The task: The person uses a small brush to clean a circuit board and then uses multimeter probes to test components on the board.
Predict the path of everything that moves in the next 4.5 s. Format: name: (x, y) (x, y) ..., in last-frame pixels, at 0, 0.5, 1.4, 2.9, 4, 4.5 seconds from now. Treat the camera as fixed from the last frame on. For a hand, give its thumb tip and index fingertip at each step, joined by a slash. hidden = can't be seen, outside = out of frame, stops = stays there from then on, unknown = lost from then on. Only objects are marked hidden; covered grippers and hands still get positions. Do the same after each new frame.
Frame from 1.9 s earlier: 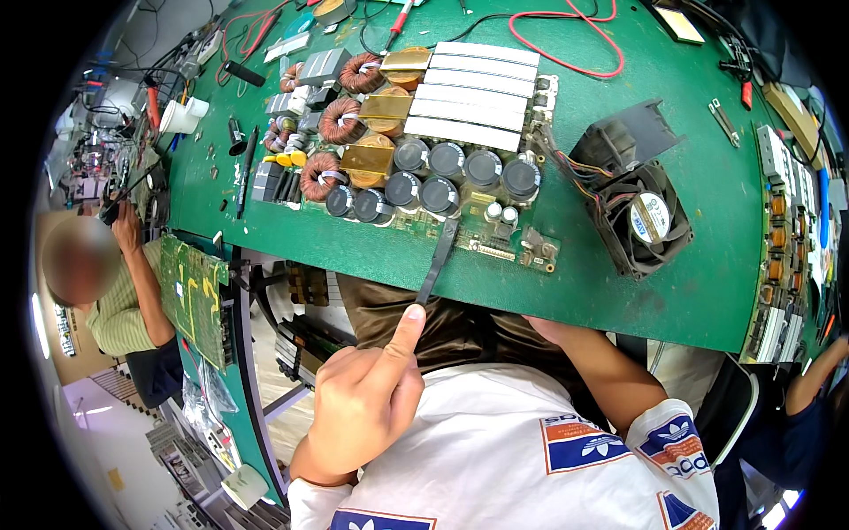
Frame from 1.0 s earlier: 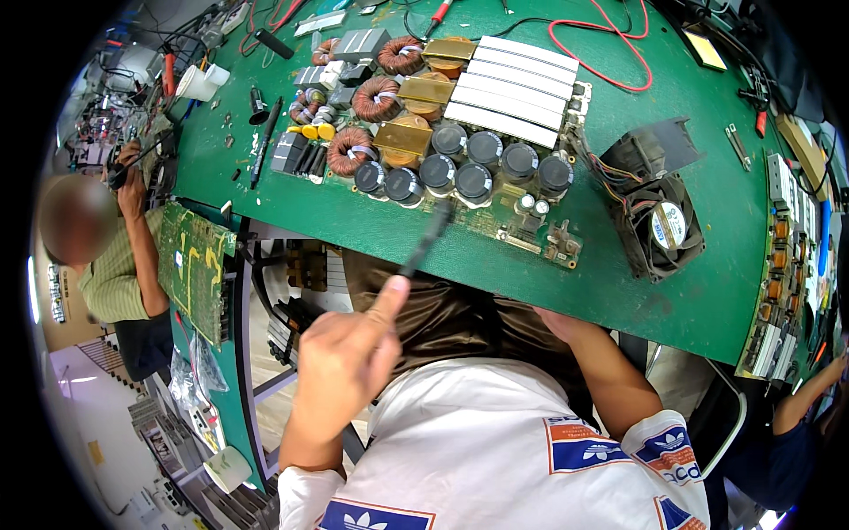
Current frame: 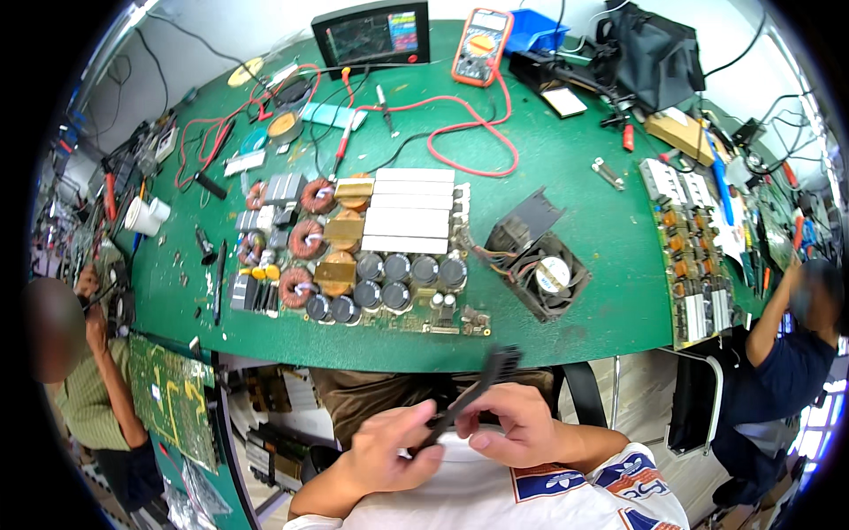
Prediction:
small black brush: (460, 401) (642, 255) (622, 238) (624, 251) stops
red and grey multimeter probe: (342, 146) (342, 146) hidden (140, 169) (463, 237) (594, 315)
black and grey multimeter probe: (385, 109) (385, 109) hidden (97, 115) (403, 163) (199, 269)
left hand: (442, 445)/(429, 398) (354, 302)/(350, 263) (387, 109)/(379, 99) (95, 98)/(127, 67) (473, 190)/(457, 166) (148, 259)/(159, 248)
right hand: (464, 440)/(452, 410) (653, 282)/(654, 280) (616, 281)/(628, 264) (538, 314)/(591, 229) (499, 274)/(504, 241) (624, 306)/(588, 306)

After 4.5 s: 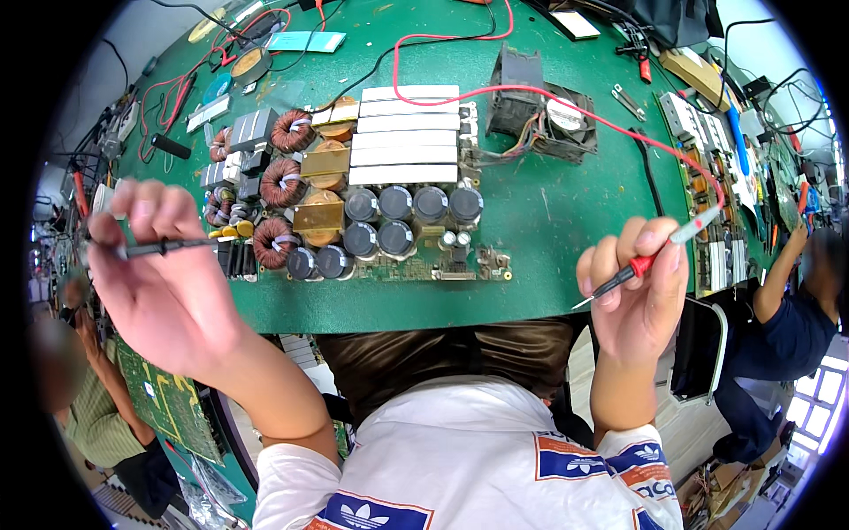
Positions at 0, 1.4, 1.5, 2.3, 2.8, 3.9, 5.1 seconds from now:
red and grey multimeter probe: (650, 258) (555, 315) (555, 316) (554, 321) (552, 323) (545, 337) (524, 298)
black and grey multimeter probe: (139, 249) (374, 269) (373, 268) (372, 270) (370, 270) (373, 274) (401, 246)
left hand: (92, 252)/(102, 235) (401, 285)/(367, 268) (399, 286)/(365, 268) (399, 283)/(364, 269) (399, 280)/(364, 266) (406, 281)/(377, 268) (432, 268)/(425, 260)
right hand: (684, 252)/(644, 247) (499, 318)/(510, 274) (499, 320)/(509, 274) (494, 316)/(504, 276) (488, 318)/(502, 271) (487, 312)/(499, 284) (482, 296)/(490, 280)

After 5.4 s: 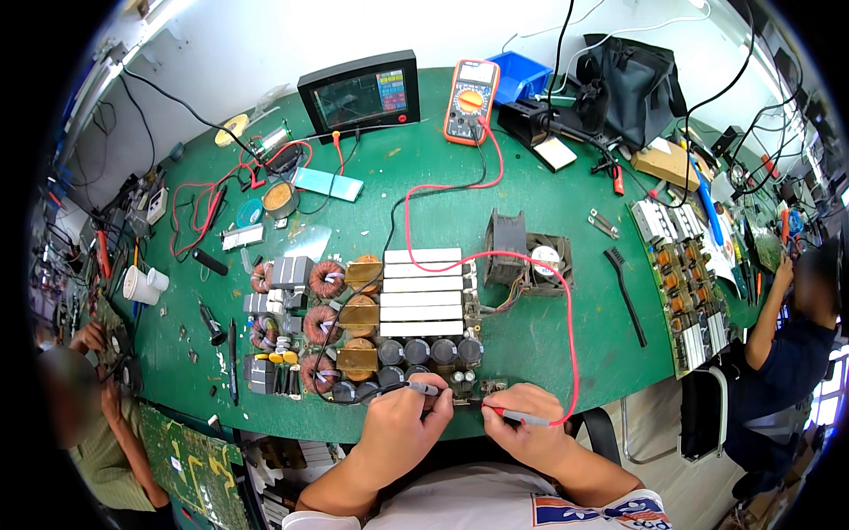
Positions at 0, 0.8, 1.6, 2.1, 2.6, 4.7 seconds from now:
red and grey multimeter probe: (512, 413) (479, 410) (479, 410) (506, 405) (524, 413) (527, 422)
black and grey multimeter probe: (423, 388) (402, 383) (404, 387) (400, 393) (396, 421) (399, 417)
left hand: (447, 394)/(437, 387) (422, 388)/(418, 385) (430, 392)/(425, 388) (430, 393)/(427, 389) (436, 411)/(426, 397) (433, 410)/(405, 402)
right hand: (484, 410)/(490, 402) (468, 413)/(473, 403) (468, 413)/(475, 402) (481, 405)/(487, 398) (488, 413)/(494, 401) (493, 425)/(496, 403)

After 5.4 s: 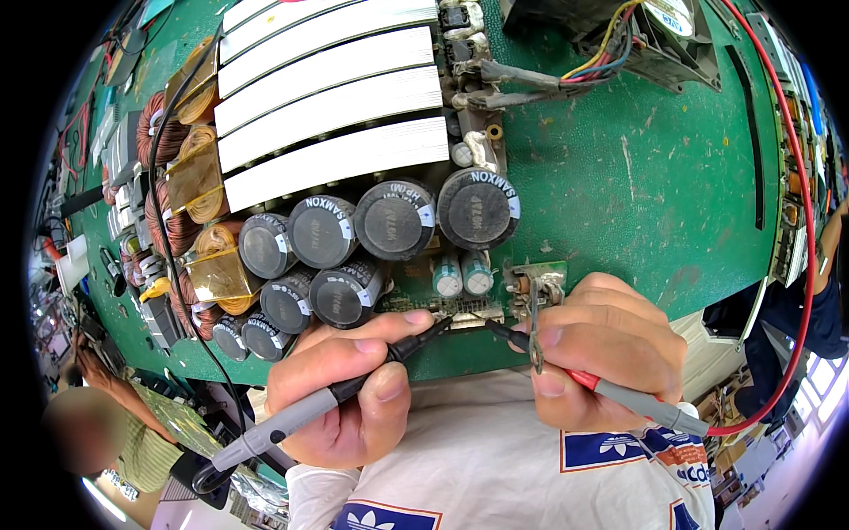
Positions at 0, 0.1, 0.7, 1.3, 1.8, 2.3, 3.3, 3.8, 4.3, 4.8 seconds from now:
red and grey multimeter probe: (597, 384) (595, 383) (598, 382) (597, 386) (598, 385) (576, 416) (544, 327) (550, 338) (597, 377) (621, 379)
black and grey multimeter probe: (325, 397) (326, 396) (336, 393) (334, 397) (336, 396) (345, 406) (357, 316) (335, 324) (323, 364) (321, 421)
left hand: (396, 373)/(340, 335) (398, 370)/(340, 335) (410, 364)/(351, 332) (415, 366)/(351, 332) (416, 367)/(355, 335) (429, 352)/(388, 342) (429, 303)/(412, 304) (407, 306)/(396, 293) (405, 335)/(375, 307) (397, 417)/(345, 356)
right hand: (528, 358)/(541, 340) (529, 356)/(540, 341) (533, 351)/(540, 344) (528, 356)/(538, 348) (529, 354)/(540, 346) (513, 360)/(522, 355) (493, 315)/(507, 312) (500, 324)/(512, 325) (526, 345)/(538, 335) (543, 353)/(562, 337)

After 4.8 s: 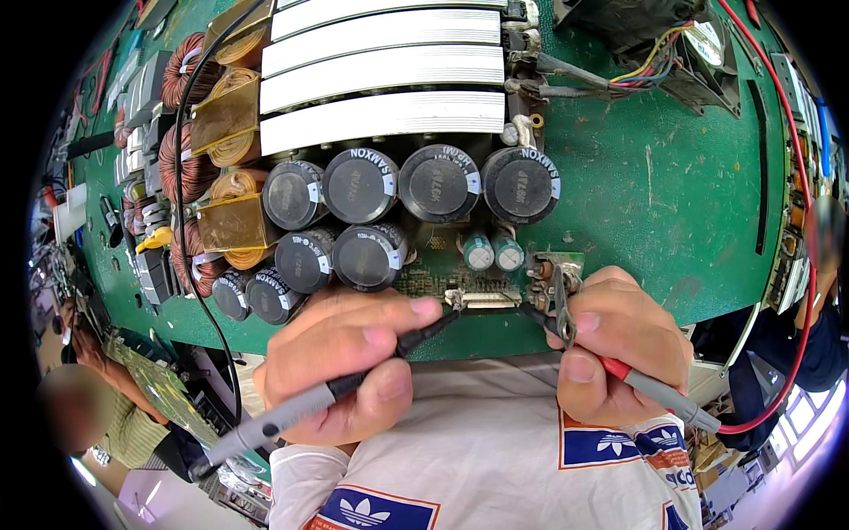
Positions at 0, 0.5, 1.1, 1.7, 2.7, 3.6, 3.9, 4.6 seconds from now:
red and grey multimeter probe: (627, 375) (631, 370) (636, 360) (635, 359) (631, 361) stops
black and grey multimeter probe: (325, 394) (373, 440) (407, 435) (337, 386) (329, 376) (349, 380) (346, 372) (343, 362)
left hand: (409, 394)/(357, 326) (440, 431)/(389, 404) (452, 431)/(409, 403) (396, 386)/(350, 333) (384, 372)/(342, 319) (419, 372)/(369, 323) (415, 363)/(365, 314) (411, 348)/(358, 314)

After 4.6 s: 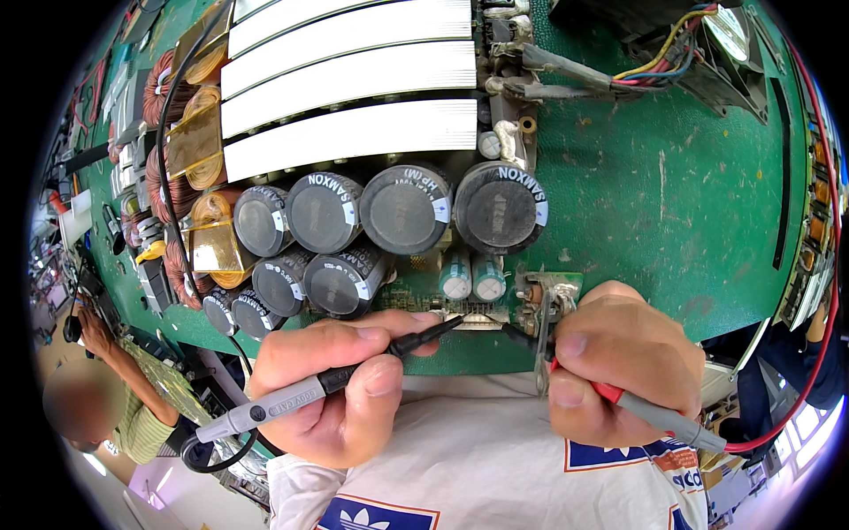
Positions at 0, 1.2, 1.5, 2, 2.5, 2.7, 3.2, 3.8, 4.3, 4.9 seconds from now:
red and grey multimeter probe: (621, 397) (601, 426) (591, 425) (591, 346) (602, 312) (791, 405) hidden hidden hidden (734, 460)
black and grey multimeter probe: (322, 383) (327, 388) (340, 391) (375, 297) (380, 291) (394, 293) (425, 300) (426, 330) (415, 319) (346, 342)
left hand: (388, 374)/(341, 331) (413, 356)/(364, 324) (432, 349)/(399, 329) (449, 295)/(422, 288) (448, 294)/(424, 282) (463, 300)/(438, 285) (476, 306)/(454, 297) (472, 322)/(451, 311) (467, 321)/(447, 316) (425, 320)/(405, 304)
right hand: (537, 360)/(563, 349) (528, 359)/(557, 357) (522, 367)/(543, 368) (527, 319)/(541, 320) (528, 310)/(547, 296) (763, 410)/(750, 400) unknown

